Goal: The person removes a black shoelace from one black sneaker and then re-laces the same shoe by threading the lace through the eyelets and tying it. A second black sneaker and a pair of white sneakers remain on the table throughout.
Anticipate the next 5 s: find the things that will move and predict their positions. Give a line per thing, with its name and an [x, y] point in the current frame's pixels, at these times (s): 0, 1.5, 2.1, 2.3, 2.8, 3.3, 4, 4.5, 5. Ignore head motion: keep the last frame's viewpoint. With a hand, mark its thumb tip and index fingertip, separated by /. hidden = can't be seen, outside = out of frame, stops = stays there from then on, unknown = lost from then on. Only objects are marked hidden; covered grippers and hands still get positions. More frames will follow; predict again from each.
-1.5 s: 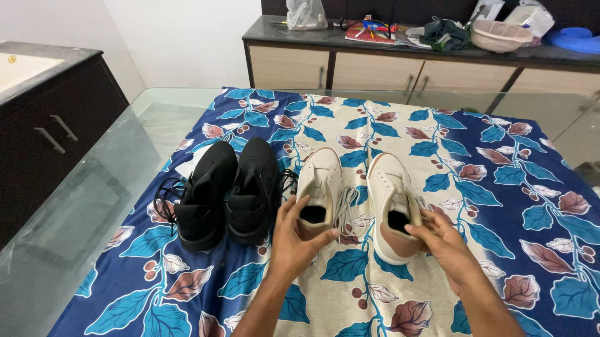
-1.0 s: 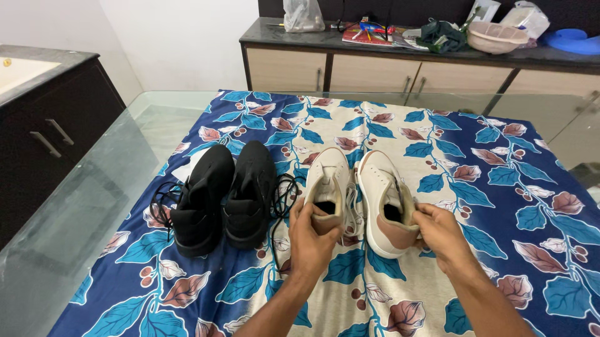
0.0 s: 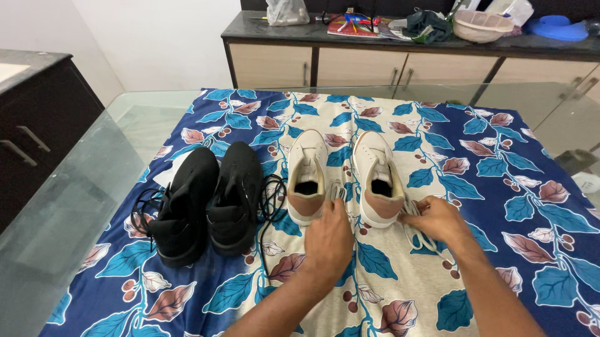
white sneaker with brown heel: [307, 176] [307, 176] [307, 176] [307, 176] [307, 176] [307, 176] [333, 179] [345, 227] [324, 205]
white sneaker with brown heel: [377, 179] [377, 179] [377, 179] [377, 179] [377, 179] [377, 179] [402, 228] [416, 309] outside
white shoelace: [336, 194] [340, 164] [388, 211] [388, 211] [388, 211] [388, 211] [388, 211] [388, 211] [359, 249]
white shoelace: [415, 225] [421, 187] [495, 232] stops
left hand: [341, 224]/[338, 209] [349, 186]/[339, 170] [314, 224]/[297, 200] [275, 232]/[250, 215] [229, 230]/[183, 213] [290, 240]/[270, 222] [351, 233]/[339, 208] [330, 231]/[312, 195] [335, 229]/[327, 209]
right hand: [402, 221]/[419, 210] [423, 193]/[431, 185] [457, 207]/[416, 211] [451, 220]/[410, 223] [448, 234]/[424, 234] [438, 228]/[477, 221] [391, 242]/[417, 209] [403, 228]/[430, 205] [363, 232]/[371, 215]

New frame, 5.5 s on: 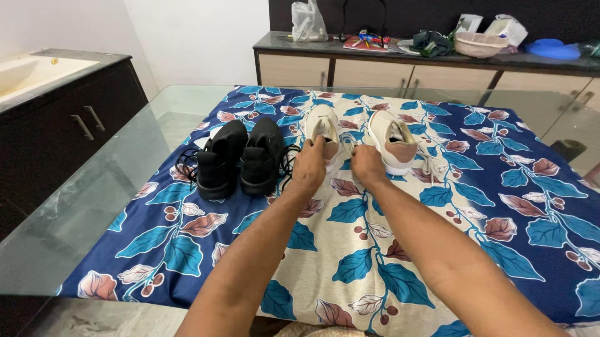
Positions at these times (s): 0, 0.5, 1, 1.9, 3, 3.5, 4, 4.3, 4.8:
white sneaker with brown heel: [322, 131] [321, 139] [314, 180] stops
white shoelace: [346, 147] [354, 157] [348, 175] stops
black sneaker: [262, 156] [262, 156] [262, 156] [262, 156] [262, 156] [262, 156] [262, 156] [262, 156] [263, 195]
left hand: [324, 158]/[323, 142] [324, 165]/[320, 142] [314, 135]/[331, 131] [254, 216]/[321, 199] [274, 216]/[330, 203] [260, 237]/[318, 226] [238, 260]/[293, 243] [234, 254]/[290, 239] [275, 232]/[247, 204]
right hand: [356, 156]/[354, 157] [357, 147]/[360, 142] [452, 133]/[391, 137] [563, 264]/[466, 225] [552, 274]/[459, 242] [545, 272]/[439, 240] [535, 282]/[446, 259] [496, 243]/[424, 237] [285, 226]/[289, 196]

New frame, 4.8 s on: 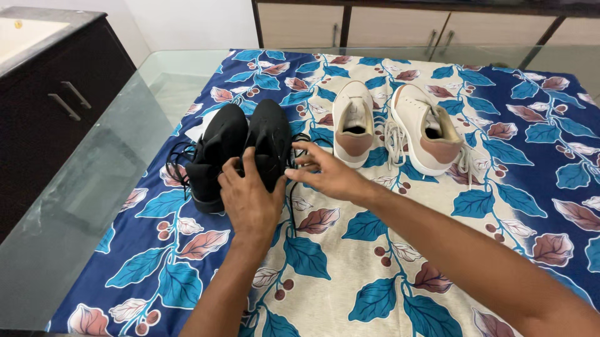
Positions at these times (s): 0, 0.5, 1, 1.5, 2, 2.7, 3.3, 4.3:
black sneaker: [267, 140] [294, 123] [357, 171] [349, 173] [355, 188] stops
black shoelace: [298, 154] [298, 154] [298, 154] [298, 154] [298, 154] [283, 113] [289, 100] [384, 77]
left hand: [280, 181]/[250, 151] [302, 176]/[278, 155] [382, 231]/[363, 197] [382, 227]/[359, 182] [311, 107]/[292, 100] [284, 134]/[269, 123] [293, 88]/[288, 88] [367, 95]/[356, 71]
right hand: [290, 174]/[295, 146] [340, 156]/[336, 143] [374, 167]/[375, 151] [372, 153]/[362, 159] [390, 110]/[374, 127] [392, 117]/[381, 127] [379, 114]/[376, 118] [410, 46]/[409, 52]

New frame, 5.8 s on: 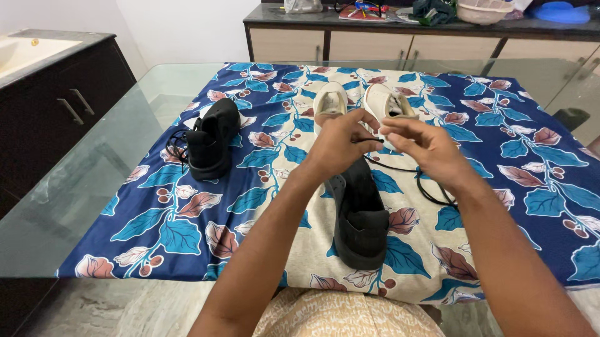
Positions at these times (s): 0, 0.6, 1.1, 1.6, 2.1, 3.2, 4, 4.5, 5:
black sneaker: [358, 208] [358, 208] [361, 207] [359, 200] [357, 197] [356, 202] [356, 201] [356, 198] [339, 154]
black shoelace: [412, 173] [449, 180] [447, 182] [448, 177] [449, 176] [450, 187] [451, 183] [444, 179] [444, 180]
left hand: [378, 146]/[373, 129] [371, 151]/[369, 143] [371, 161]/[356, 152] [364, 170]/[365, 164] [355, 172]/[360, 169] [364, 173]/[361, 169] [365, 176]/[361, 172] [357, 160]/[330, 142] [334, 127]/[321, 107]
right hand: [393, 141]/[385, 127] [391, 148]/[387, 148] [381, 156]/[376, 156] [383, 167]/[377, 161] [379, 178]/[376, 176] [378, 177]/[376, 173] [381, 176]/[378, 173] [373, 173]/[370, 172] [362, 141]/[364, 142]

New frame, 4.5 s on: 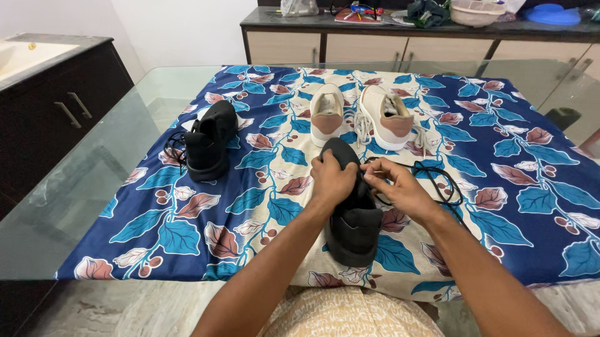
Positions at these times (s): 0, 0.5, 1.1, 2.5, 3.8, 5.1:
black sneaker: [351, 202] [334, 160] stops
left hand: [353, 166]/[326, 148] [329, 134]/[317, 114] [335, 137]/[334, 129] [324, 128]/[321, 130] [341, 149]/[332, 135] [333, 137]/[328, 136]
right hand: [367, 178]/[365, 177] [356, 147]/[358, 148] [356, 152]/[357, 150] [356, 151]/[358, 148] [331, 131]/[334, 128] [348, 147]/[348, 145]

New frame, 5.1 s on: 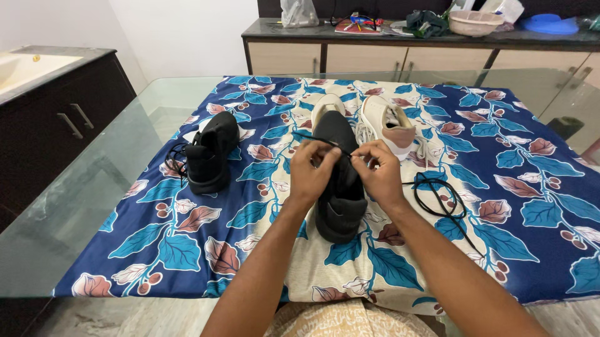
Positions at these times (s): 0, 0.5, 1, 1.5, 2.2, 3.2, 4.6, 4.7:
black shoelace: [436, 198] [440, 197] [431, 197] [429, 200] [329, 139] [401, 190] [388, 203] [387, 202]
left hand: [337, 150]/[332, 149] [349, 163]/[344, 149] [342, 157]/[339, 152] [320, 137]/[320, 138] [348, 160]/[342, 148] [348, 159]/[347, 151] [344, 154]/[336, 141] [344, 155]/[334, 141]
right hand: [352, 160]/[352, 157] [349, 148]/[347, 145] [340, 154]/[339, 141] [352, 159]/[352, 153] [348, 149]/[348, 148] [407, 176]/[404, 164] [347, 158]/[344, 154] [348, 161]/[348, 156]

